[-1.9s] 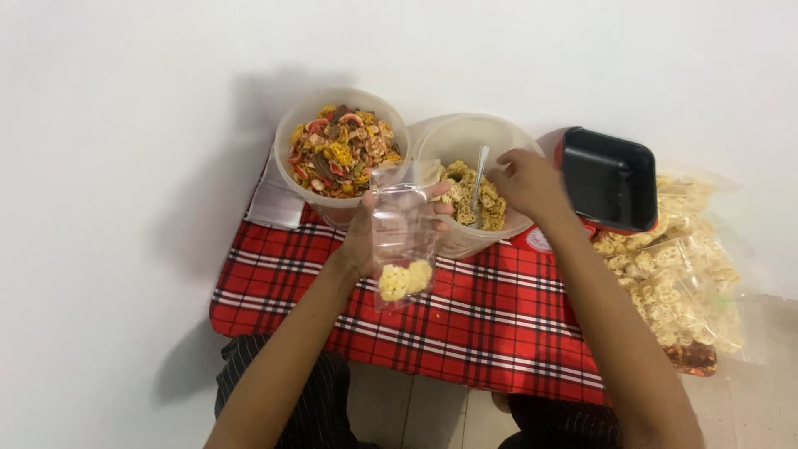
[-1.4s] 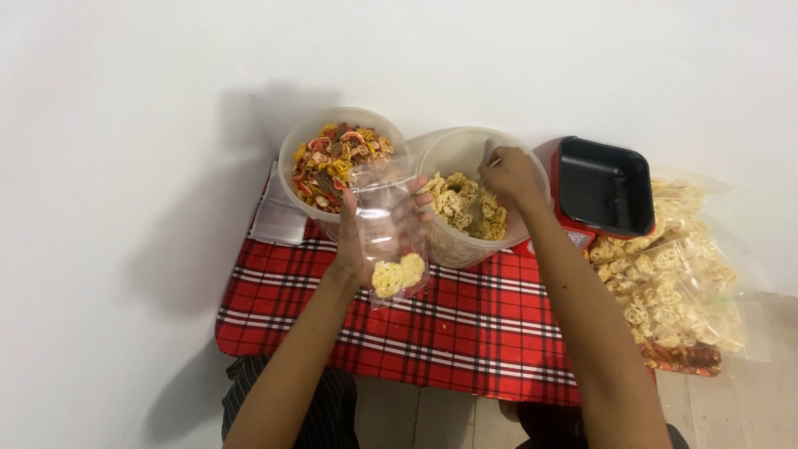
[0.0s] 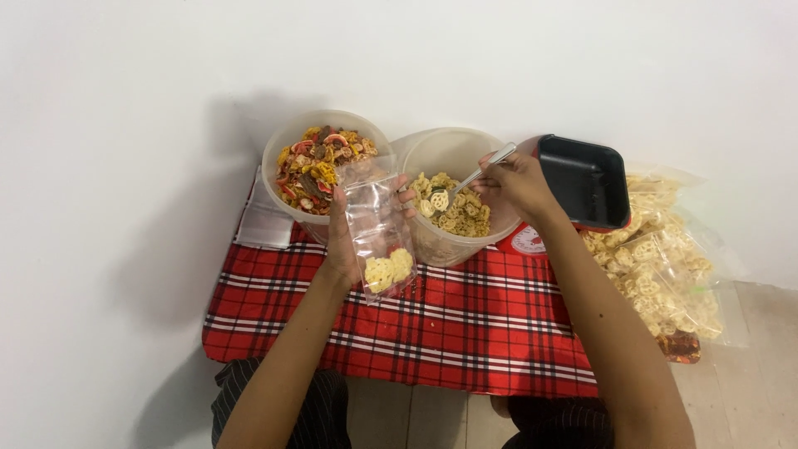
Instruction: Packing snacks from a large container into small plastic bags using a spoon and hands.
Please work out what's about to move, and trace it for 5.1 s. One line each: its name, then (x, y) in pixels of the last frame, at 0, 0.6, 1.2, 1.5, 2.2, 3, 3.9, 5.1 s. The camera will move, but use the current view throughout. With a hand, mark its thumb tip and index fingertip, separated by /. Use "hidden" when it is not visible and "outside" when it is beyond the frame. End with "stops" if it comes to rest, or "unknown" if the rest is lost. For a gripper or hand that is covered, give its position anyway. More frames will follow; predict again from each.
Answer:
small clear plastic bag: (378, 231) (381, 244) (393, 269) (397, 272) (394, 258) (381, 245) (392, 251) (399, 265)
metal spoon: (471, 178) (498, 154) (469, 169) (432, 219) (504, 139) (455, 186) (492, 142) (418, 220)
pale wheel-shaped snack: (439, 198) (455, 176) (429, 221) (405, 270) (386, 272) (375, 257) (385, 267) (390, 273)
pale wheel-shaped snack: hidden hidden hidden hidden hidden hidden (442, 183) (407, 278)
left hand: (334, 187)/(399, 177) (338, 178)/(422, 194) (376, 212)/(441, 242) (379, 234)/(444, 243) (371, 226)/(439, 230) (336, 204)/(421, 204) (369, 205)/(432, 225) (380, 207)/(438, 224)
right hand: (483, 165)/(482, 161) (518, 138)/(516, 133) (484, 149)/(477, 145) (451, 209)/(437, 206) (533, 118)/(530, 113) (463, 176)/(460, 174) (513, 120)/(509, 116) (447, 192)/(439, 190)

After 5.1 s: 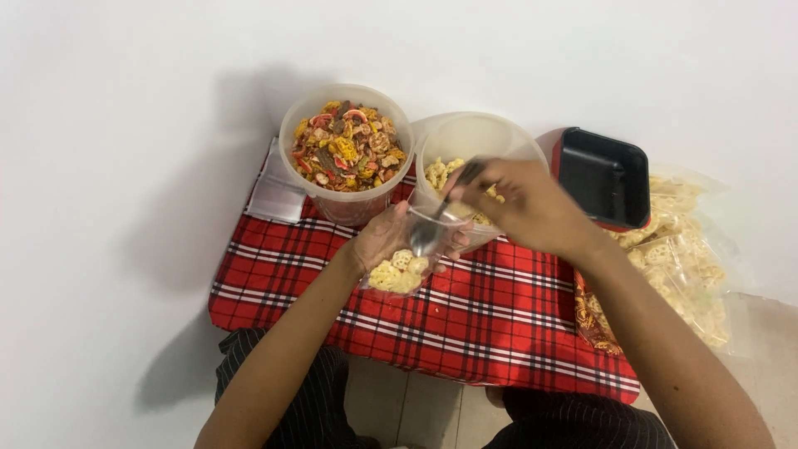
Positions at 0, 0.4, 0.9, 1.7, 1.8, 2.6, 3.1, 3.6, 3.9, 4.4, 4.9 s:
small clear plastic bag: (413, 252) (413, 253) (416, 235) (477, 257) (476, 261) (470, 266) (439, 292) (431, 294) (422, 277) (401, 237) (395, 225)
metal spoon: (445, 206) (453, 204) (506, 197) (485, 185) (485, 185) (485, 185) (485, 185) (485, 185) (485, 185) (470, 191) (486, 149)
pale wheel-shaped snack: (419, 266) (422, 269) (431, 252) hidden hidden hidden hidden hidden hidden hidden hidden
left hand: (399, 191)/(454, 214) (400, 187)/(460, 211) (386, 184)/(452, 185) (464, 279)/(464, 267) (466, 273)/(469, 266) (463, 274)/(461, 269) (381, 253)/(487, 233) (417, 250)/(469, 236) (402, 219)/(469, 217) (389, 184)/(424, 175) (381, 175)/(417, 167)
right hand: (476, 179)/(467, 177) (502, 171)/(498, 171) (514, 191)/(519, 194) (489, 274)/(484, 258) (489, 275)/(485, 261) (490, 283)/(486, 259) (456, 296)/(441, 272) (451, 298)/(437, 279) (453, 296)/(440, 278) (455, 182)/(468, 173) (490, 133)/(498, 131)

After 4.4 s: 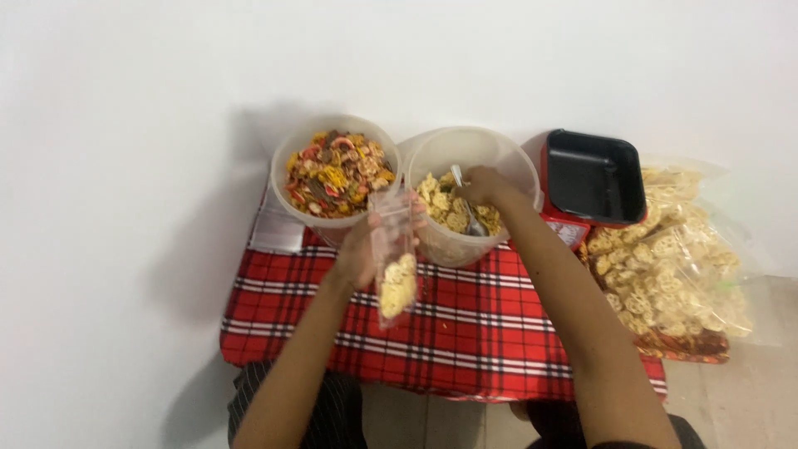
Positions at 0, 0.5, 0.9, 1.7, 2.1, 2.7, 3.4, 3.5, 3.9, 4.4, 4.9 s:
small clear plastic bag: (394, 258) (386, 247) (375, 251) (373, 253) (374, 252) (372, 250) (386, 254) (387, 254) (387, 252) (382, 258) (390, 272)
metal spoon: (466, 201) (474, 159) (472, 159) (468, 158) (469, 167) (463, 186) (471, 172) (472, 169) (473, 162) (497, 148) (458, 175)
pale round snack: hidden hidden hidden hidden hidden hidden (439, 181) (439, 181) (438, 177) (441, 168) (407, 222)
left hand: (375, 208)/(411, 194) (365, 201)/(403, 187) (355, 204)/(395, 193) (355, 204)/(395, 194) (355, 205)/(395, 195) (352, 202)/(393, 192) (368, 206)/(405, 196) (371, 206)/(409, 199) (365, 201)/(408, 196) (365, 202)/(417, 217) (377, 214)/(436, 237)
right hand: (450, 193)/(463, 183) (476, 143)/(484, 140) (464, 153)/(459, 145) (477, 141)/(474, 137) (475, 147)/(472, 147) (470, 167)/(465, 167) (475, 156)/(472, 155) (481, 152)/(476, 152) (493, 145)/(490, 143) (526, 129)/(521, 126) (482, 148)/(474, 147)

